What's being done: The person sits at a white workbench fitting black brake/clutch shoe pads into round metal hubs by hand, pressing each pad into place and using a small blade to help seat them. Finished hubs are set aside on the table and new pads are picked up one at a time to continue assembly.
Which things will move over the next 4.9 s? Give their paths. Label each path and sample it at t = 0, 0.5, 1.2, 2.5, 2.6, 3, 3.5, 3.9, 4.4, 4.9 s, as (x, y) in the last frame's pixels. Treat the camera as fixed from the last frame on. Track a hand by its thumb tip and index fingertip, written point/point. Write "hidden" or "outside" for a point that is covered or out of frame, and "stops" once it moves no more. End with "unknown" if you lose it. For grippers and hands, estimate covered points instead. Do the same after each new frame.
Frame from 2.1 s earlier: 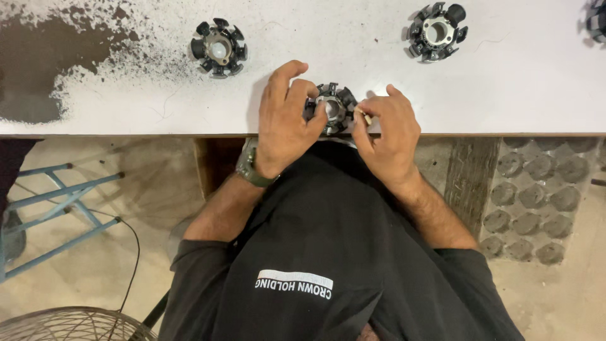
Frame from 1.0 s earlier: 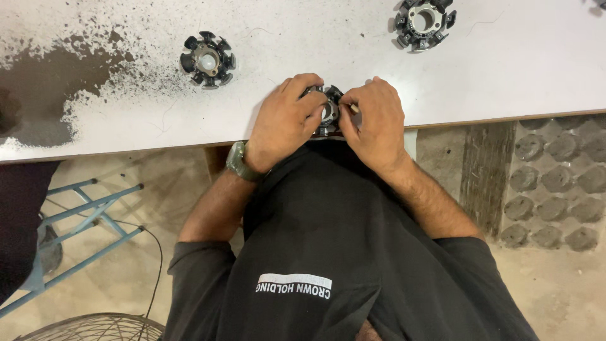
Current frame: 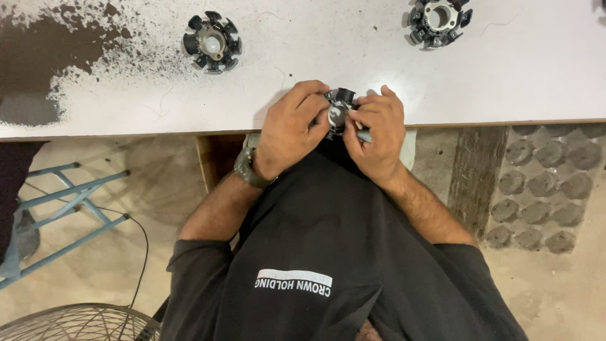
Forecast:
round metal hub with black pads: (339, 113) (341, 115) (341, 116) (343, 119) (342, 119) (340, 117) (339, 116) (365, 110) (430, 51) (430, 54)
round metal hub with black pads: (211, 43) (211, 43) (211, 43) (211, 43) (211, 43) (211, 43) (211, 43) (211, 43) (304, 85) (321, 95)
small blade with taped grip: (358, 124) (349, 123) (349, 121) (348, 124) (345, 125) (343, 120) (340, 119) (370, 100) (412, 74) (352, 94)
left hand: (324, 112)/(325, 104) (327, 108)/(328, 99) (326, 120)/(329, 109) (326, 117)/(325, 109) (326, 115)/(325, 104) (323, 117)/(323, 109) (321, 124)/(323, 114) (268, 74)/(241, 52) (317, 113)/(291, 30) (322, 99)/(311, 97)
right hand: (348, 118)/(352, 114) (347, 127)/(352, 123) (348, 124)/(354, 121) (348, 130)/(354, 130) (347, 131)/(352, 131) (345, 129)/(348, 127) (342, 126)/(346, 126) (368, 112)/(372, 110) (411, 79)/(418, 74) (344, 91)/(347, 85)

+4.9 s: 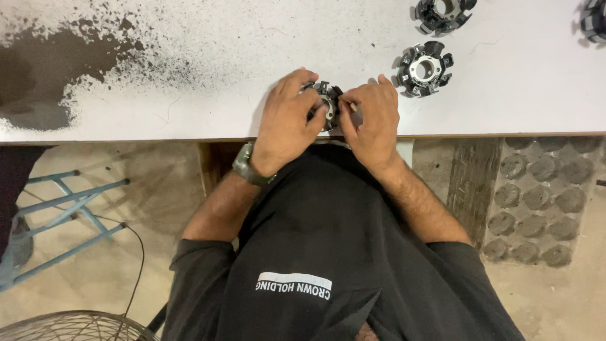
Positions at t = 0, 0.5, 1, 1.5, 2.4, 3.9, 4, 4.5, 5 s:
round metal hub with black pads: (322, 106) (325, 107) (322, 107) (324, 107) (323, 111) (332, 113) (332, 114) (331, 114) (337, 114)
small blade with taped grip: (351, 106) (350, 113) (344, 119) (344, 118) (356, 117) (343, 123) (345, 123) (336, 117) (351, 118)
left hand: (322, 110)/(312, 108) (322, 119)/(323, 101) (321, 110)/(320, 100) (324, 109)/(320, 105) (319, 111)/(310, 98) (315, 112)/(315, 105) (313, 116)/(315, 106) (314, 119)/(317, 109) (334, 126)/(324, 89)
right hand: (344, 104)/(347, 97) (345, 115)/(352, 104) (340, 118)/(343, 110) (340, 118)/(341, 109) (350, 116)/(353, 108) (336, 121)/(339, 113) (337, 122)/(340, 115) (336, 120)/(338, 116) (355, 122)/(358, 117)

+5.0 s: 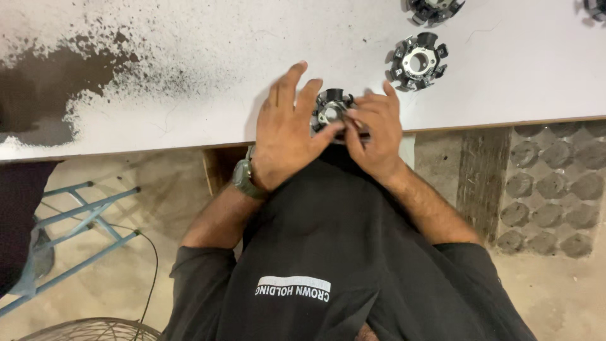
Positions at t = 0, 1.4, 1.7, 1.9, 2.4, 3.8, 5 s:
round metal hub with black pads: (332, 113) outside outside outside outside hidden hidden
round metal hub with black pads: hidden outside outside (192, 18) (234, 74) (332, 106) (334, 109)
round metal hub with black pads: hidden outside outside (199, 29) hidden (211, 81) (211, 81)
round metal hub with black pads: hidden (190, 11) (195, 9) (205, 40) hidden (218, 86) (218, 86)
small blade with taped grip: (348, 116) (473, 92) (448, 83) (438, 88) (408, 91) (355, 115) (366, 112)
left hand: (332, 124)/(319, 88) (310, 113)/(312, 86) outside (149, 2)/outside (260, 102)/(224, 32) (332, 114)/(331, 106) (332, 108)/(324, 94)
right hand: (353, 119)/(356, 114) (471, 103)/(487, 97) (447, 95)/(464, 88) (437, 97)/(454, 88) (411, 101)/(426, 90) (350, 115)/(352, 105) (359, 110)/(362, 103)

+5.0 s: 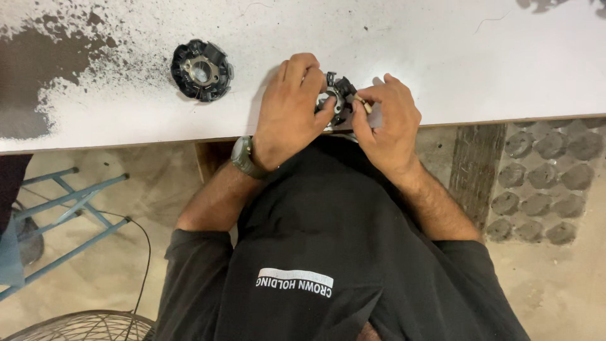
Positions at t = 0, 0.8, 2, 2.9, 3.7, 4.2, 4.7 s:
round metal hub with black pads: (330, 100) (324, 99) (333, 102) (393, 67) (421, 40) stops
round metal hub with black pads: (200, 70) (200, 70) (200, 70) (209, 68) (322, 102) stops
small blade with taped grip: (364, 104) (355, 103) (340, 105) (409, 69) (353, 107) (350, 112) (347, 111)
left hand: (328, 100)/(320, 85) (318, 99)/(321, 89) (318, 104)/(317, 95) (247, 87)/(192, 18) (316, 108)/(310, 102) (327, 109)/(325, 91) (322, 107)/(322, 99)
right hand: (357, 102)/(360, 95) (347, 101)/(350, 92) (342, 107)/(341, 100) (401, 67)/(404, 60) (345, 104)/(347, 96) (346, 112)/(350, 103) (343, 110)/(346, 103)

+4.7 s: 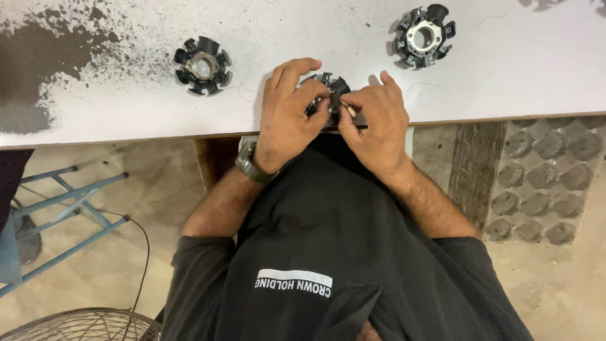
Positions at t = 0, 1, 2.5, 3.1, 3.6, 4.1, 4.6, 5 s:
round metal hub with black pads: (326, 99) (327, 98) (329, 107) (331, 111) (336, 108) (337, 108) (342, 105) (408, 57)
round metal hub with black pads: (203, 65) (203, 65) (203, 65) (203, 65) (203, 65) (203, 65) (203, 65) (236, 68)
small blade with taped grip: (348, 109) (350, 109) (350, 106) (347, 119) (350, 122) (349, 116) (357, 107) (426, 55)
left hand: (323, 105)/(323, 96) (330, 101)/(325, 97) (319, 98)/(319, 87) (314, 109)/(315, 101) (321, 111)/(319, 105) (326, 108)/(323, 105) (326, 111)/(324, 102) (276, 87)/(222, 22)
right hand: (345, 108)/(347, 101) (346, 106)/(347, 100) (343, 104)/(345, 96) (340, 115)/(342, 108) (343, 116)/(346, 112) (343, 112)/(345, 108) (356, 101)/(357, 97) (419, 54)/(424, 50)

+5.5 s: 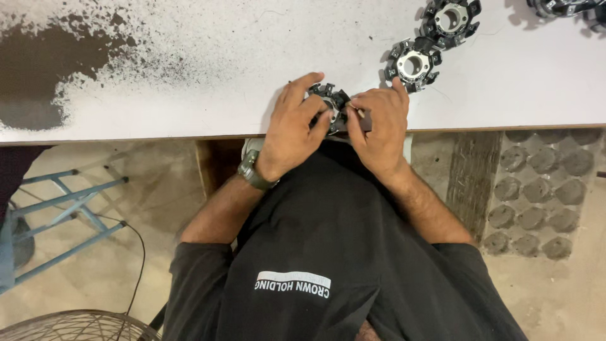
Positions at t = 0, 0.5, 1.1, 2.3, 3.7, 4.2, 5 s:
round metal hub with black pads: (327, 108) (305, 109) (306, 109) (312, 108) (311, 108) (316, 110) (316, 108)
small blade with taped grip: (358, 111) (334, 112) (331, 122) (336, 118) (336, 111) (334, 120) (320, 107)
left hand: (331, 118)/(324, 108) (297, 130)/(297, 107) (307, 112)/(304, 103) (314, 110)/(309, 106) (300, 100)/(299, 93) (304, 103)/(305, 94) (304, 112)/(303, 105)
right hand: (351, 108)/(355, 102) (333, 112)/(334, 105) (327, 120)/(328, 111) (332, 115)/(331, 110) (330, 111)/(331, 103) (327, 118)/(329, 111) (325, 115)/(324, 108)

